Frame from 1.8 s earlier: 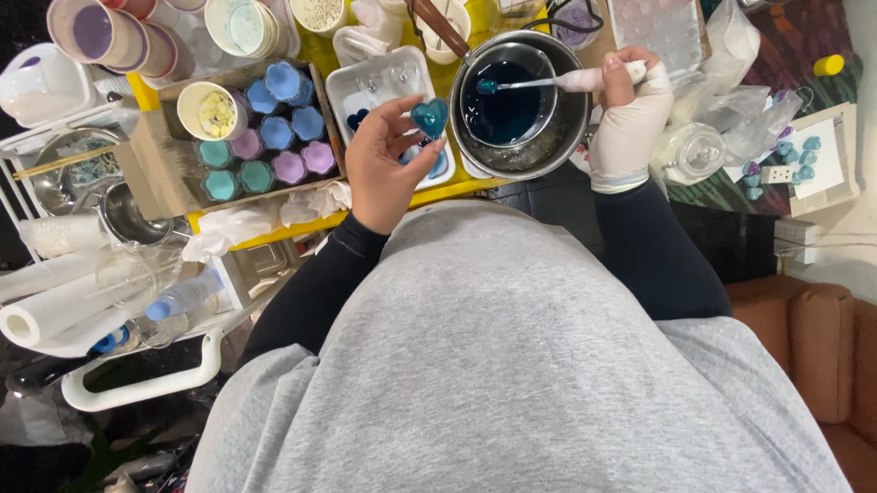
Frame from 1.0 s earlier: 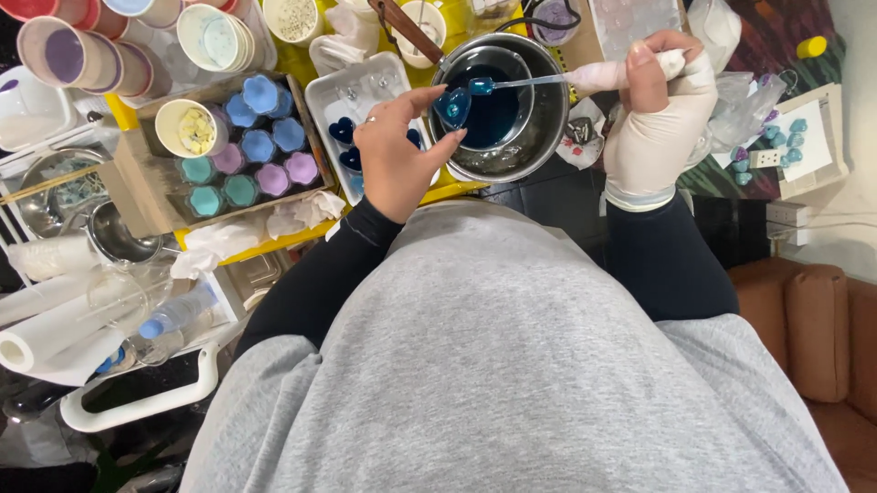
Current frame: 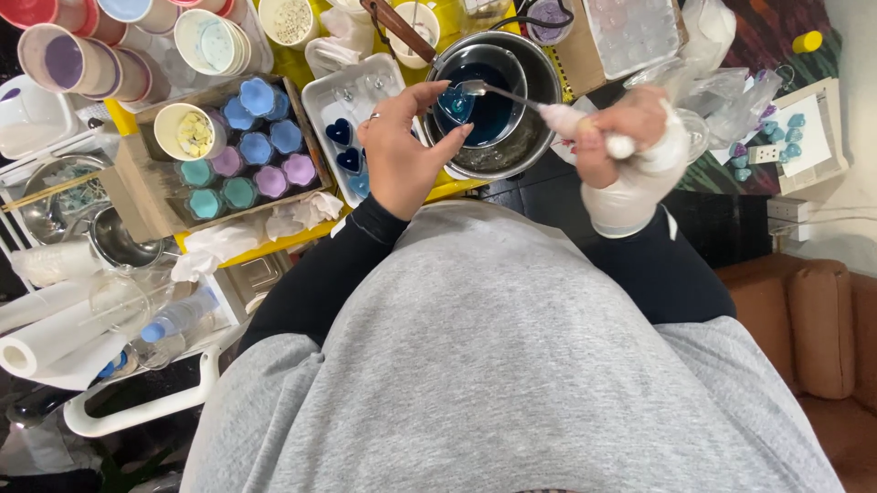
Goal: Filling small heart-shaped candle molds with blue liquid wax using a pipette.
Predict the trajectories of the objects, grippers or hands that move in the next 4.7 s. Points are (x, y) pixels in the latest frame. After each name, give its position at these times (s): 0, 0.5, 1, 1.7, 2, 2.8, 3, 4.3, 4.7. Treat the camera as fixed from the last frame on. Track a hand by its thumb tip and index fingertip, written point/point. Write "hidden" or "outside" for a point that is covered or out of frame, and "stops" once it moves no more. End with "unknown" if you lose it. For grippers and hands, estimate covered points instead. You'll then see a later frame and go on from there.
small heart-shaped mold with blue wax: (456, 104) (438, 113) (440, 113) (477, 107) (480, 104) (445, 104) (436, 110) (483, 108) (484, 109)
long metal spoon with white wrapped handle: (547, 114) (545, 85) (551, 78) (588, 88) (581, 97) (560, 81) (553, 75) (591, 95) (574, 122)
left hand: (466, 133)/(444, 89) (452, 142)/(423, 100) (453, 140)/(426, 103) (485, 133)/(466, 95) (490, 133)/(468, 90) (460, 135)/(432, 95) (450, 137)/(420, 101) (492, 135)/(471, 94) (494, 138)/(470, 96)
right hand: (581, 125)/(595, 138) (579, 75)/(581, 75) (597, 55)/(600, 48) (649, 65)/(650, 63) (635, 93)/(639, 98) (597, 73)/(602, 68) (590, 58)/(590, 56) (651, 81)/(654, 81) (610, 135)/(619, 143)

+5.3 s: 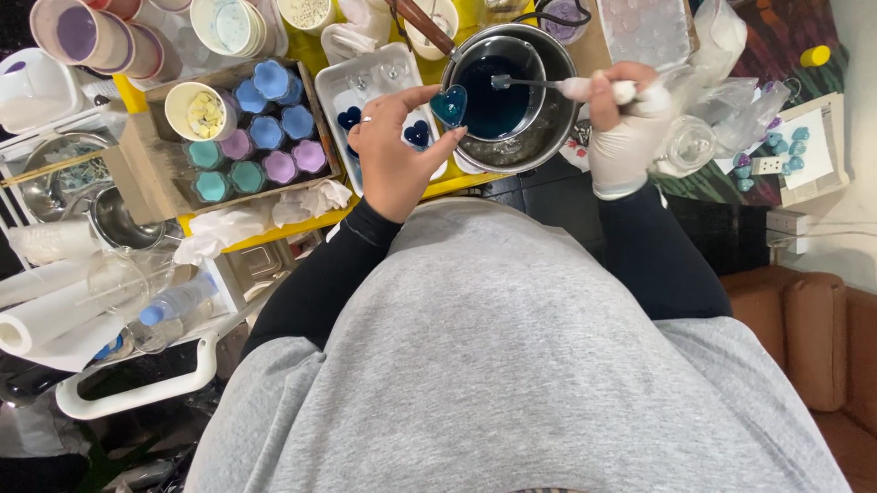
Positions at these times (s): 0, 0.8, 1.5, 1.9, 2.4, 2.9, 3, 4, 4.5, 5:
small heart-shaped mold with blue wax: (449, 105) (451, 103) (476, 104) (478, 107) (454, 102) (436, 109) (436, 109) (463, 115) stops
long metal spoon with white wrapped handle: (563, 86) (559, 77) (582, 96) (559, 126) (567, 85) (549, 80) (549, 80) (562, 113) (546, 130) (563, 88)
left hand: (459, 133)/(435, 93) (459, 131)/(437, 90) (481, 133)/(465, 89) (485, 134)/(468, 90) (462, 133)/(440, 90) (447, 135)/(422, 96) (447, 135)/(423, 96) (470, 143)/(453, 99) (470, 137)/(452, 92) (467, 141)/(447, 100)
right hand: (600, 79)/(603, 77) (613, 59)/(616, 52) (639, 86)/(645, 83) (586, 137)/(601, 148) (604, 81)/(608, 76) (593, 60)/(594, 56) (596, 59)/(598, 56) (617, 110)/(618, 113) (571, 150)/(587, 156) (602, 79)/(605, 78)

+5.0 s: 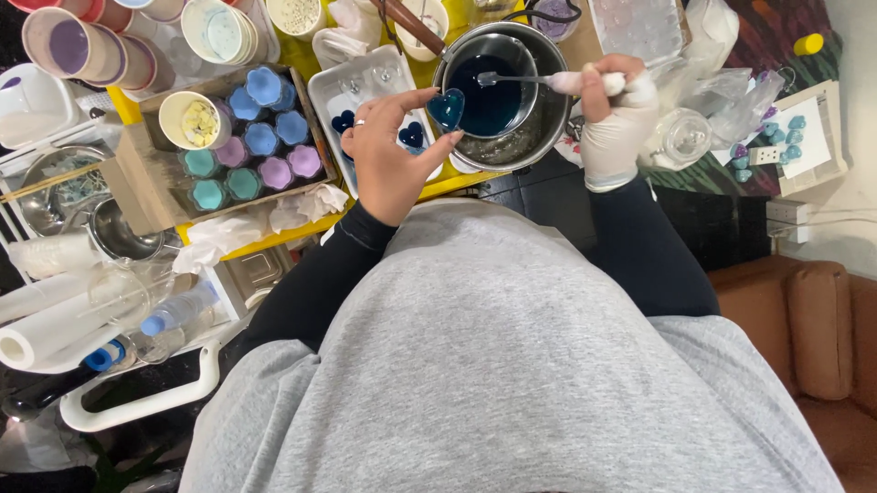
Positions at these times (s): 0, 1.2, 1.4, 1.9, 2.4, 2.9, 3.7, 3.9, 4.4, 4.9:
long metal spoon with white wrapped handle: (551, 81) (541, 104) (531, 119) (529, 129) (537, 91) (540, 85) (537, 114) (526, 130) (551, 93) (533, 88)
right hand: (590, 70)/(593, 69) (596, 92)/(602, 89) (574, 119)/(580, 115) (560, 154)/(574, 157) (565, 86)/(570, 82) (590, 69)/(593, 64) (585, 110)/(591, 107) (561, 142)/(575, 150) (591, 94)/(596, 96) (568, 71)/(572, 68)

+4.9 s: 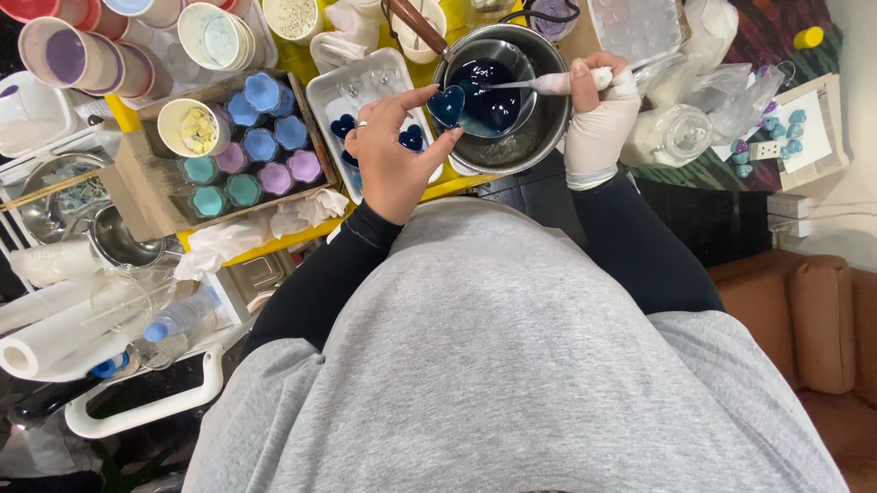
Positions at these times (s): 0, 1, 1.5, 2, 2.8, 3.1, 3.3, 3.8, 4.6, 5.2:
small heart-shaped mold with blue wax: (447, 105) (439, 112) (438, 111) (425, 112) (456, 101) (465, 102) (464, 105) (470, 97) (475, 104) (475, 106)
long metal spoon with white wrapped handle: (543, 84) (530, 111) (557, 103) (552, 77) (576, 75) (568, 91) (555, 108) (592, 83) (575, 74) (586, 85)
left hand: (455, 137)/(433, 93) (448, 141)/(429, 96) (447, 142)/(426, 99) (434, 137)/(412, 98) (460, 133)/(444, 89) (469, 133)/(454, 86) (469, 135)/(453, 89) (475, 130)/(456, 83) (482, 132)/(464, 90) (482, 135)/(464, 92)
right hand: (579, 66)/(583, 62) (577, 108)/(583, 104) (611, 103)/(614, 99) (588, 63)/(590, 58) (642, 57)/(643, 59) (626, 82)/(626, 89) (599, 112)/(606, 114) (645, 84)/(650, 83) (626, 52)/(627, 46) (650, 65)/(651, 59)

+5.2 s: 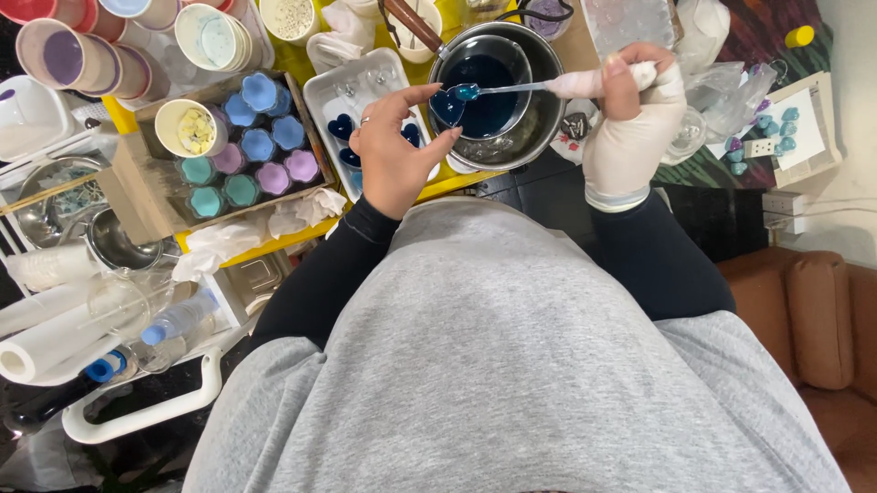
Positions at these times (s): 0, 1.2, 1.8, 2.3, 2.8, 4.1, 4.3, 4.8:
small heart-shaped mold with blue wax: (448, 107) (428, 109) (435, 105) (463, 105) stops
long metal spoon with white wrapped handle: (555, 85) (546, 76) (562, 69) (568, 92) (548, 130) (581, 71) (585, 79) (552, 120)
left hand: (456, 136)/(436, 94) (438, 134)/(413, 97) (442, 134)/(421, 94) (470, 137)/(452, 90) (472, 138)/(454, 93) (472, 135)/(453, 94) (476, 134)/(458, 93) (470, 139)/(453, 94)
right hand: (616, 65)/(618, 58) (578, 66)/(582, 60) (619, 48)/(623, 42) (631, 73)/(634, 71) (581, 153)/(593, 160) (641, 52)/(639, 54) (648, 62)/(648, 66) (591, 131)/(602, 142)

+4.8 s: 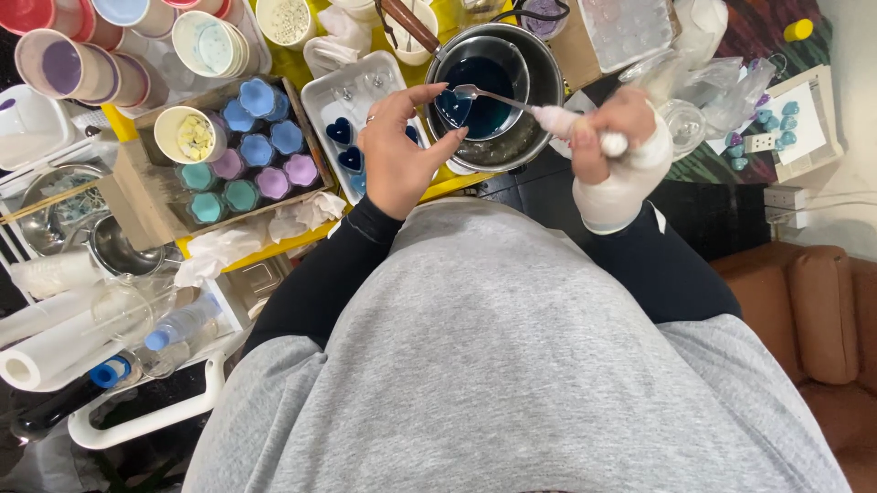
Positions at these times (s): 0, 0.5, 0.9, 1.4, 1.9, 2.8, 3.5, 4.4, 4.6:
small heart-shaped mold with blue wax: (454, 107) (456, 103) (459, 101) (478, 101) (493, 101) (477, 100) (478, 98) (504, 99) (500, 94)
long metal spoon with white wrapped handle: (539, 114) (571, 77) (562, 67) (588, 69) (601, 89) (581, 69) (591, 63) (604, 111) (601, 105)
left hand: (459, 136)/(440, 91) (463, 133)/(441, 90) (468, 129)/(445, 88) (485, 130)/(464, 88) (498, 130)/(481, 86) (485, 130)/(463, 88) (487, 126)/(465, 86) (510, 129)/(493, 84) (508, 125)/(490, 80)
right hand: (578, 124)/(588, 135) (619, 76)/(622, 78) (599, 51)/(602, 45) (647, 48)/(649, 41) (662, 77)/(662, 75) (621, 61)/(625, 56) (650, 41)/(649, 37) (638, 122)/(653, 129) (643, 113)/(654, 119)

